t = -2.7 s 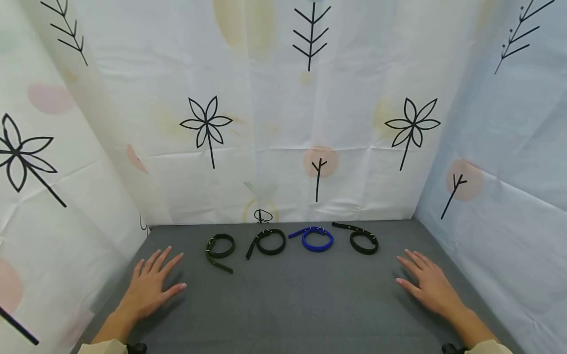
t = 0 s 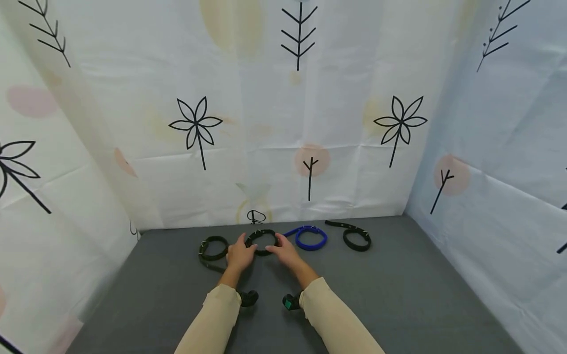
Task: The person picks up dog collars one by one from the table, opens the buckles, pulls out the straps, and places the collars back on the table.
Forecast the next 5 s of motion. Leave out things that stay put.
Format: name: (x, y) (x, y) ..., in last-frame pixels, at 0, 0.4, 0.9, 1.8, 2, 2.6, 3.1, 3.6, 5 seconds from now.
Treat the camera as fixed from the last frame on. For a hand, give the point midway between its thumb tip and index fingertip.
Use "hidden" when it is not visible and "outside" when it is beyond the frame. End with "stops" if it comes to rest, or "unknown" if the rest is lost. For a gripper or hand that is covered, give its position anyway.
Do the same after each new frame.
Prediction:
black dog collar: (261, 242) (260, 243) (262, 239) (277, 252) (278, 258) (281, 268) stops
left hand: (248, 239) (248, 244) (249, 240) (264, 246) (266, 249) (275, 261) (278, 264) stops
right hand: (271, 241) (268, 243) (278, 238) (291, 243) (293, 250) (289, 254) (281, 263) stops

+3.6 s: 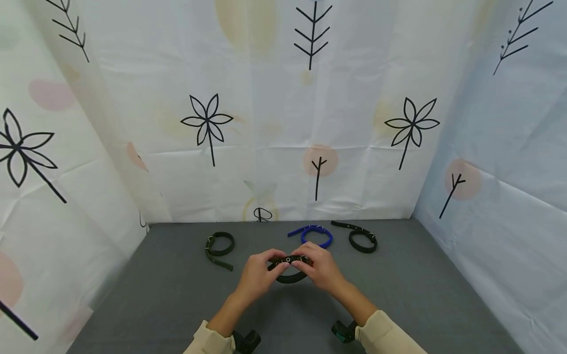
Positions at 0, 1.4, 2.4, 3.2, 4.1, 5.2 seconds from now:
left hand: (287, 262) (285, 264) (285, 266) (288, 266) (296, 265) (294, 272)
right hand: (290, 262) (288, 263) (293, 261) (301, 254) (297, 251) (296, 255)

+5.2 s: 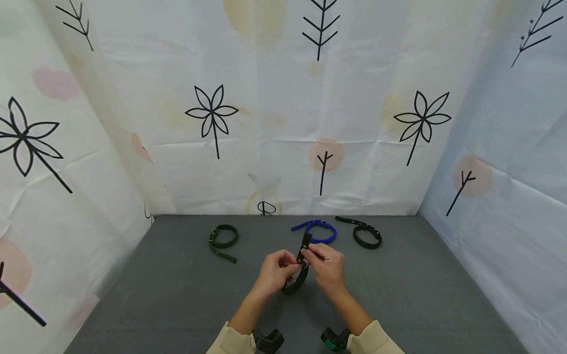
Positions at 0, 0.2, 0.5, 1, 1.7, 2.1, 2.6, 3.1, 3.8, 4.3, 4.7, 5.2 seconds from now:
black dog collar: (299, 268) (300, 268) (300, 270) (298, 276) (294, 271) (291, 267) (298, 280) (294, 282) (298, 296) (303, 279) (304, 271) (303, 274)
left hand: (298, 267) (299, 266) (299, 266) (294, 260) (279, 253) (268, 249) (281, 257) (278, 256) (267, 270) (247, 253) (233, 249) (229, 270)
right hand: (300, 251) (302, 248) (302, 248) (301, 252) (310, 265) (314, 267) (301, 262) (297, 264) (324, 256) (358, 246) (373, 249) (368, 260)

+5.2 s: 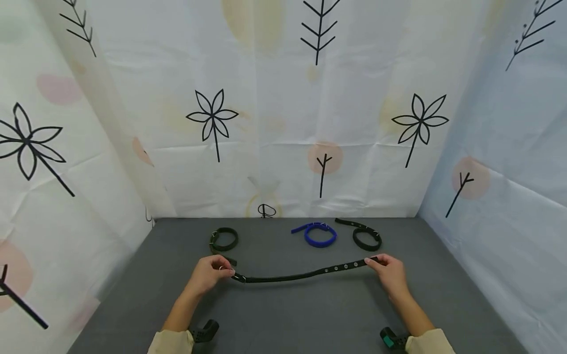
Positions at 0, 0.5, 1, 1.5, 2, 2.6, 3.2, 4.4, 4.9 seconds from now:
left hand: (230, 271) (227, 275) (233, 267) (232, 267) (229, 268) (251, 247) (290, 239) (298, 243) (294, 240)
right hand: (367, 262) (365, 270) (366, 269) (366, 269) (370, 269) (363, 248) (341, 233) (326, 236) (321, 235)

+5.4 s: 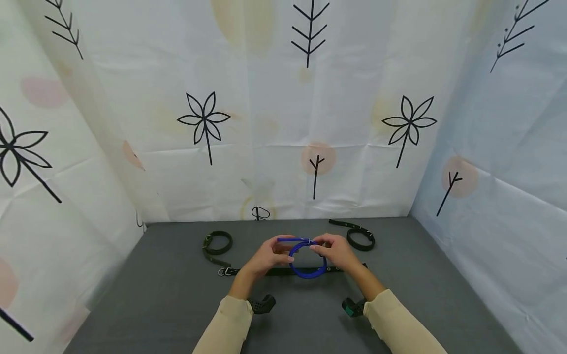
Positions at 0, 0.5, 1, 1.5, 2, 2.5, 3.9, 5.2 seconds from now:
blue dog collar: (307, 258) (302, 270) (300, 273) (301, 266) (298, 268) (294, 268) (297, 262) (304, 264)
left hand: (293, 249) (295, 263) (298, 265) (295, 262) (292, 262) (291, 263) (288, 259) (304, 263)
right hand: (310, 248) (306, 262) (301, 265) (302, 261) (302, 258) (297, 264) (307, 248) (310, 249)

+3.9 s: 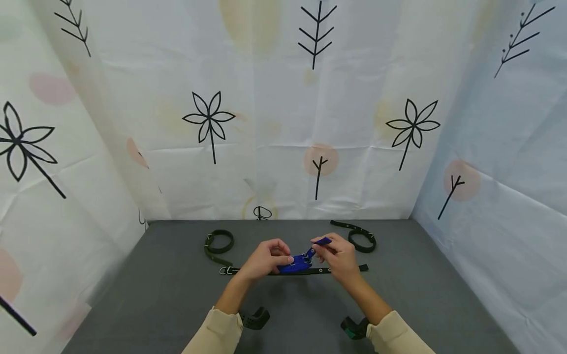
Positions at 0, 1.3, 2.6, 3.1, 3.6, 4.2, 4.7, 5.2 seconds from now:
blue dog collar: (300, 262) (307, 264) (301, 269) (291, 266) (294, 264) (295, 266) (298, 276) (291, 275)
left hand: (291, 259) (307, 263) (300, 260) (285, 250) (279, 246) (279, 246) (285, 253) (274, 251)
right hand: (310, 248) (313, 249) (306, 252) (302, 255) (311, 256) (310, 261) (299, 259) (307, 263)

